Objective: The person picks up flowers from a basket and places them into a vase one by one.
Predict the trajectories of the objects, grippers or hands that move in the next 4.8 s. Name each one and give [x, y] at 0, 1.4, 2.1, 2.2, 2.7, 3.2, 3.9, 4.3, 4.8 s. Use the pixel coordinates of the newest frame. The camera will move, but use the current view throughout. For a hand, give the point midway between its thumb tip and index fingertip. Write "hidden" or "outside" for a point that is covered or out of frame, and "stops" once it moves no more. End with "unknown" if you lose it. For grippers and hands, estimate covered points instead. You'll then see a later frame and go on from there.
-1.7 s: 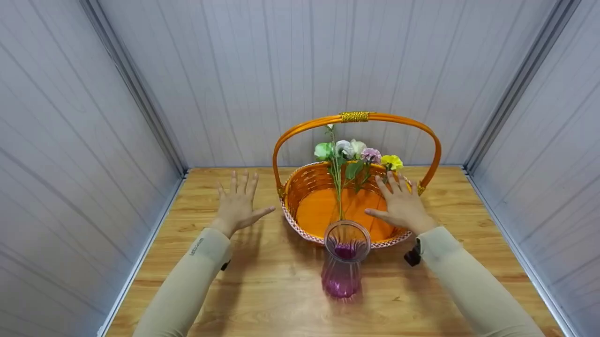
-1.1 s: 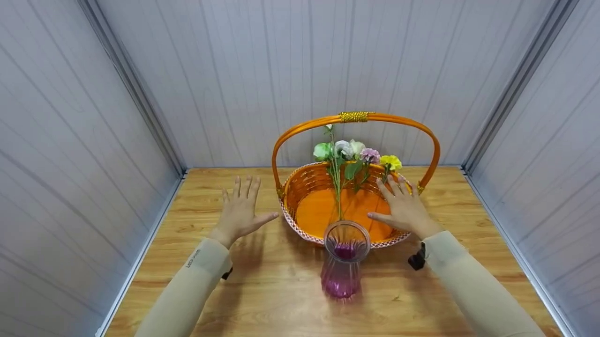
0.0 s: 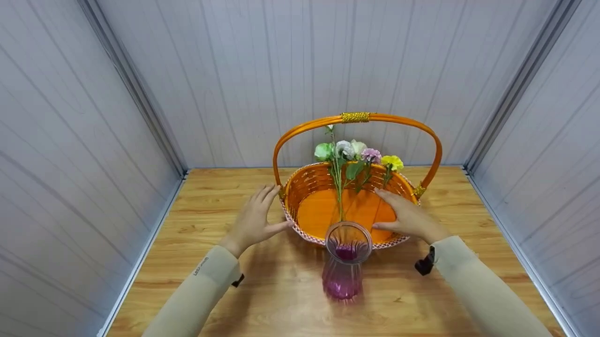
purple glass vase: [345, 263] [345, 263] [345, 263] [345, 263] [345, 263] [345, 262] [349, 265] [347, 267] [337, 273]
left hand: [283, 203] [312, 222] [331, 238] [333, 239] [339, 242] [344, 249] [349, 253] [348, 257] [338, 264]
right hand: [371, 206] [368, 233] [367, 242] [367, 243] [369, 246] [370, 247] stops

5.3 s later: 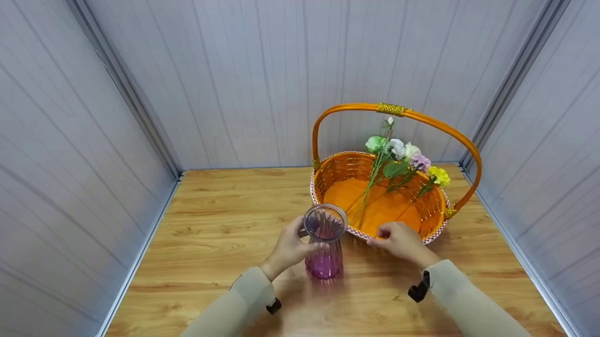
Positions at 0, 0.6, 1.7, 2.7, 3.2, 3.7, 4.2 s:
purple glass vase: [324, 243] [320, 234] [317, 230] stops
right hand: [371, 242] [371, 241] [372, 241] [371, 240] [371, 230] [378, 210] [389, 201]

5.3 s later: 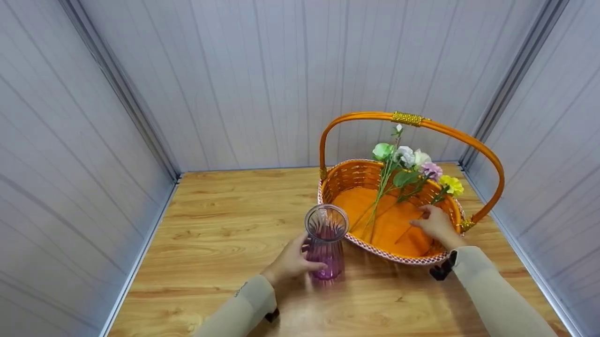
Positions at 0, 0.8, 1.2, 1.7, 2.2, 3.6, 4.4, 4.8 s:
yellow carnation: [442, 194] [451, 194] [440, 183] [431, 177] [423, 174] [379, 170] [360, 156] [351, 144]
right hand: [412, 214] [418, 207] [421, 202] [414, 198] [408, 197] [373, 197] [356, 182] [346, 171]

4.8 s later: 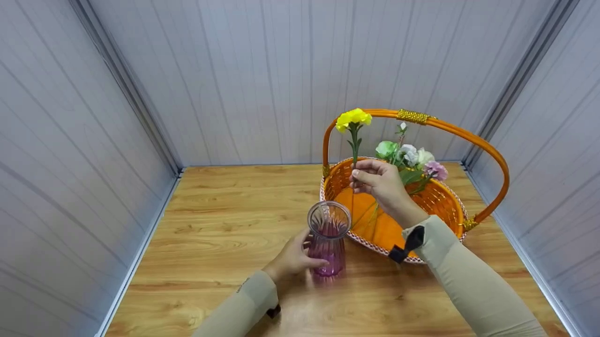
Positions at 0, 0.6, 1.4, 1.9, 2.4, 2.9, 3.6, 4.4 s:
yellow carnation: [355, 141] [337, 148] [318, 178] [310, 196] [319, 219] stops
right hand: [350, 168] [332, 176] [321, 201] [319, 206] [332, 204] [349, 203] [369, 197] [378, 197]

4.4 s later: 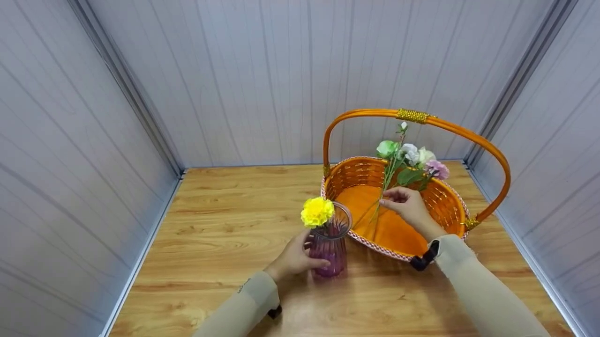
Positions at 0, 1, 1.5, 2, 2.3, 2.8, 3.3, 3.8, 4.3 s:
long-stemmed white flower with bud: [391, 173] [391, 173] [391, 173] [391, 173] [390, 173] [393, 169] [400, 167] stops
right hand: [379, 196] [383, 185] [385, 185] [381, 185] [381, 185] [385, 181] [392, 174] stops

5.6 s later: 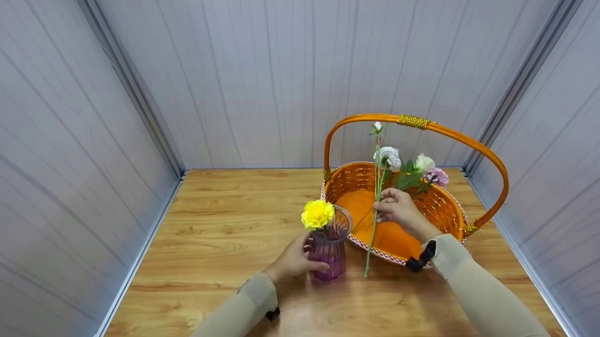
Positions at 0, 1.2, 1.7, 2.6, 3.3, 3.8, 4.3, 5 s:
long-stemmed white flower with bud: [379, 186] [362, 196] [357, 203] [366, 166] [387, 136] [384, 142] [370, 154] [338, 180]
right hand: [373, 201] [361, 215] [360, 225] [363, 193] [373, 157] [368, 166] [359, 176] [337, 198]

